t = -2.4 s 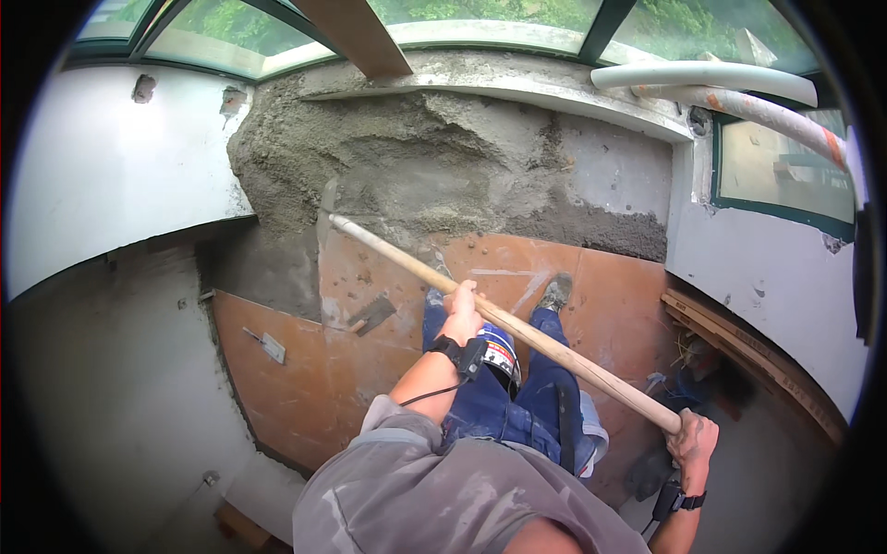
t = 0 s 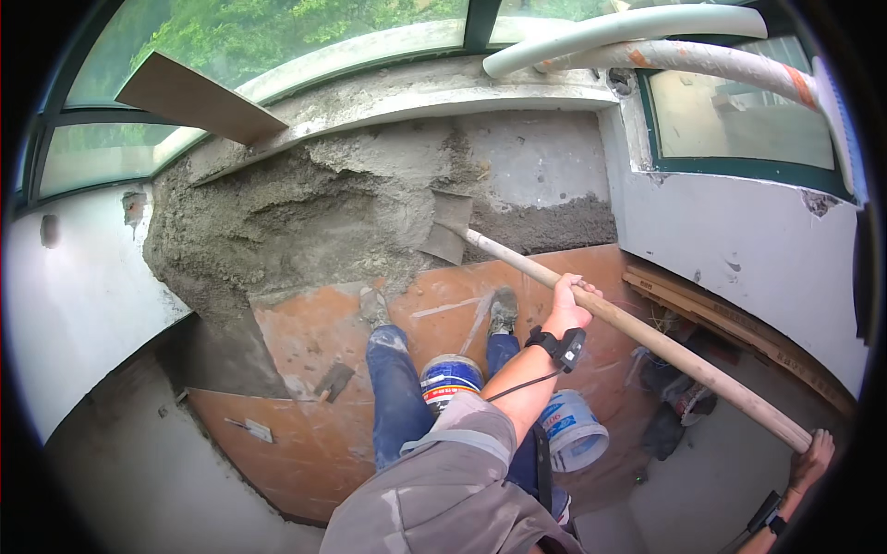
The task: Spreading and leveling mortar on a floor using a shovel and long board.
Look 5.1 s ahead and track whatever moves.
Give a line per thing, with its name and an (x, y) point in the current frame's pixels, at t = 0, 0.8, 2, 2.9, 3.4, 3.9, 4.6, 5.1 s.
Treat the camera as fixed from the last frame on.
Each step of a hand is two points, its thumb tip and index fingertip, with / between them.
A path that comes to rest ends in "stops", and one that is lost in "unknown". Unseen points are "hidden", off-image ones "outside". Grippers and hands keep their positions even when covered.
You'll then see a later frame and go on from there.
long wooden-handled shovel: (610, 313) (354, 350) (614, 198) (326, 204) (478, 157) (643, 94) (436, 176) (320, 239)
left hand: (582, 275)/(580, 280) (328, 314)/(328, 315) (562, 152)/(570, 164) (272, 231)/(273, 244) (411, 166)/(418, 173) (621, 82)/(629, 92) (411, 169)/(415, 175) (285, 241)/(285, 247)
right hand: (815, 440)/(817, 435) (589, 439)/(595, 437) unknown

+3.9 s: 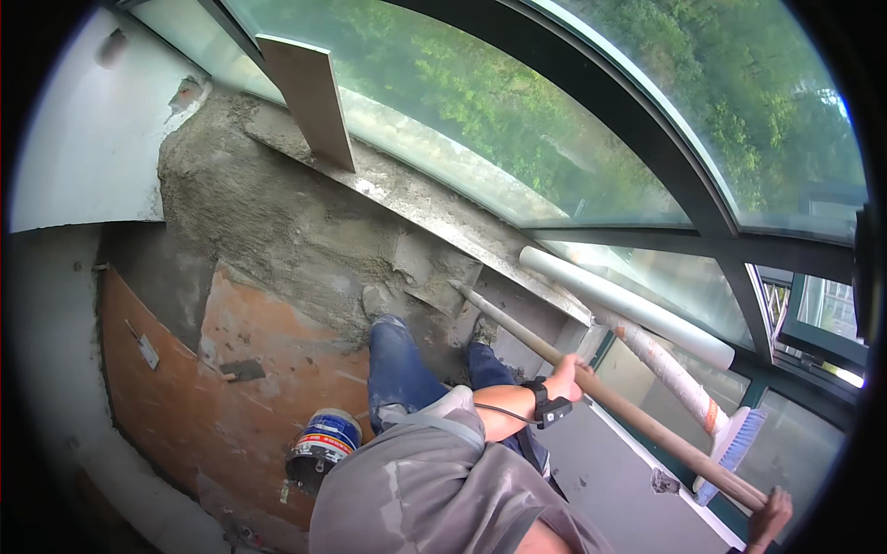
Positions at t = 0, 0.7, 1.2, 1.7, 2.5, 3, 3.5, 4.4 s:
long wooden-handled shovel: (589, 382) (434, 336) (335, 331) (405, 355) (521, 393) (584, 410) (598, 420) (511, 359)
left hand: (586, 359)/(586, 366) (418, 307)/(417, 311) (297, 289)/(291, 289) (349, 296)/(347, 299) (449, 337)/(448, 341) (512, 345)/(512, 351) (587, 390)/(584, 391) (470, 313)/(470, 316)
right hand: (771, 502)/(776, 495) (618, 454)/(620, 451) (523, 441)/(528, 431) (578, 465)/(583, 457) (666, 461)/(669, 459) (732, 492)/(737, 492) unknown

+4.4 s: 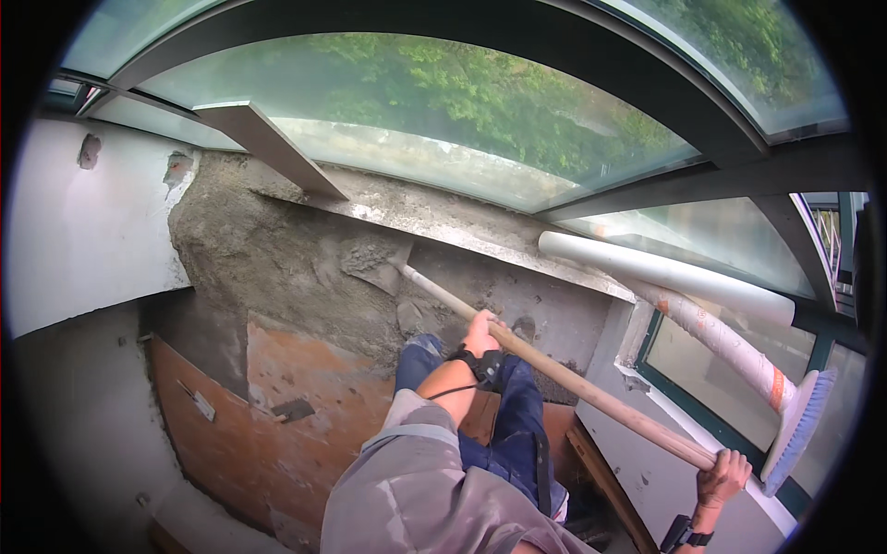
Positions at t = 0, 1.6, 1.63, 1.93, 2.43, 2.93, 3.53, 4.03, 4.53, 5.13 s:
long wooden-handled shovel: (541, 361) (653, 364) (644, 368) (525, 366) (422, 377) (427, 374) (413, 394) (415, 381) (592, 394) (607, 386)
left hand: (494, 315)/(495, 319) (659, 350)/(660, 352) (653, 352)/(655, 354) (510, 340)/(514, 343) (413, 354)/(412, 355) (401, 350)/(402, 350) (378, 367)/(373, 375) (371, 357)/(366, 368) (515, 367)/(511, 369) (578, 351)/(581, 354)

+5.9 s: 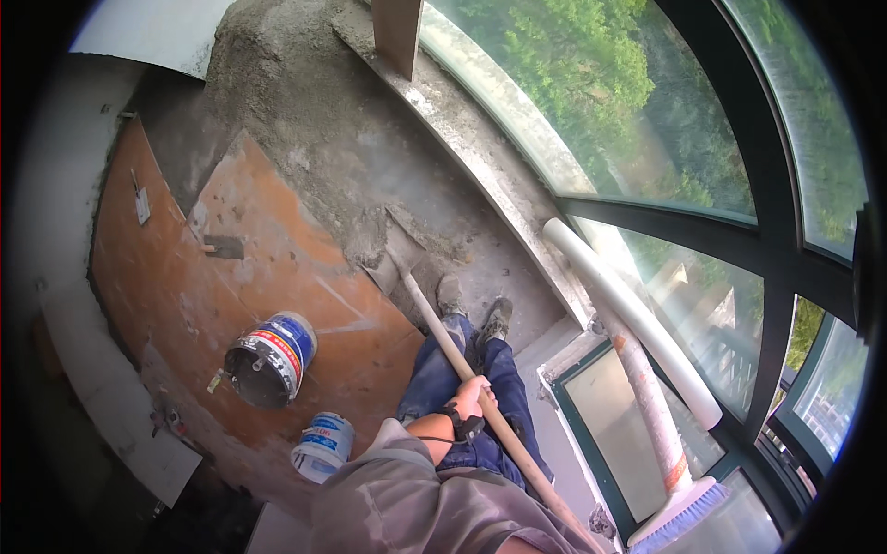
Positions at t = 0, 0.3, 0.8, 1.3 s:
long wooden-handled shovel: (474, 384) (454, 366) (501, 370) (482, 349)
left hand: (488, 381)/(486, 384) (444, 325)/(442, 328) (519, 363)/(517, 364) (476, 321)/(475, 326)
right hand: outside (572, 517)/(580, 515) (648, 551)/(656, 547) (617, 528)/(627, 528)

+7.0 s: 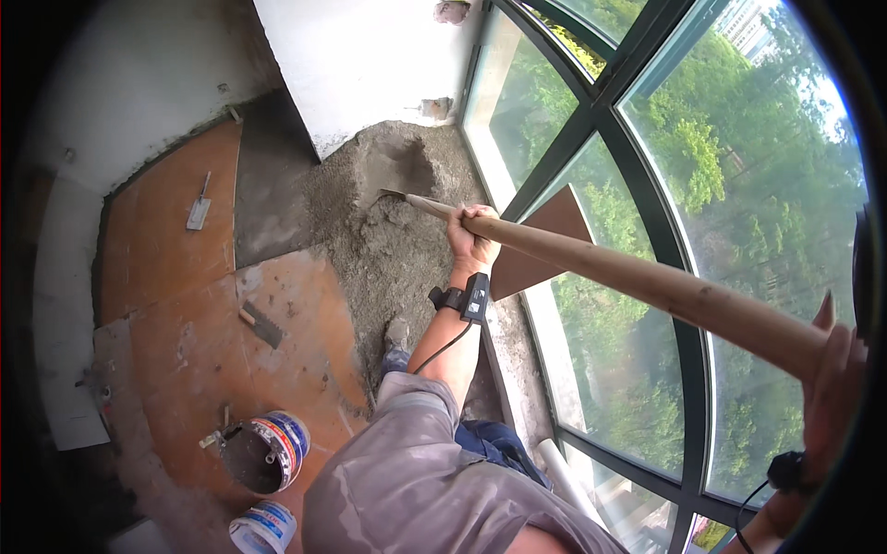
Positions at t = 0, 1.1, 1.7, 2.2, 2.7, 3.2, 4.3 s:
long wooden-handled shovel: (547, 247) (537, 256) (548, 321) (629, 344) (631, 316) (576, 295) (576, 295)
left hand: (462, 205)/(465, 215) (435, 199)/(437, 207) (527, 317)/(528, 323) (566, 361)/(585, 381) (305, 427)/(312, 426) outside/(388, 551) (291, 545)/(300, 540)

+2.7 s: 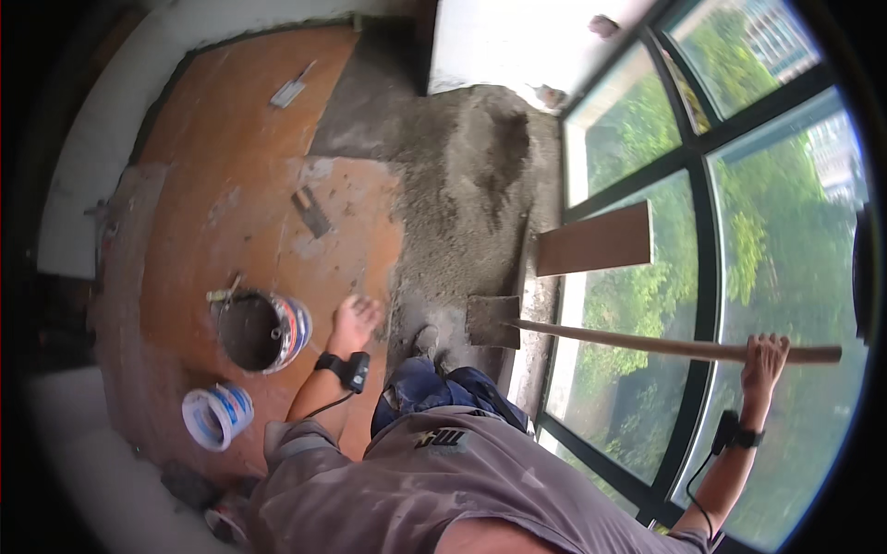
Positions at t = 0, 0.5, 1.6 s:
long wooden-handled shovel: (651, 345) (616, 306) (616, 306)
left hand: (355, 295)/(362, 297) (347, 462)/(350, 459) (243, 421)/(254, 421)
right hand: (757, 350)/(759, 342) (541, 332)/(538, 311) (414, 422)/(420, 420)

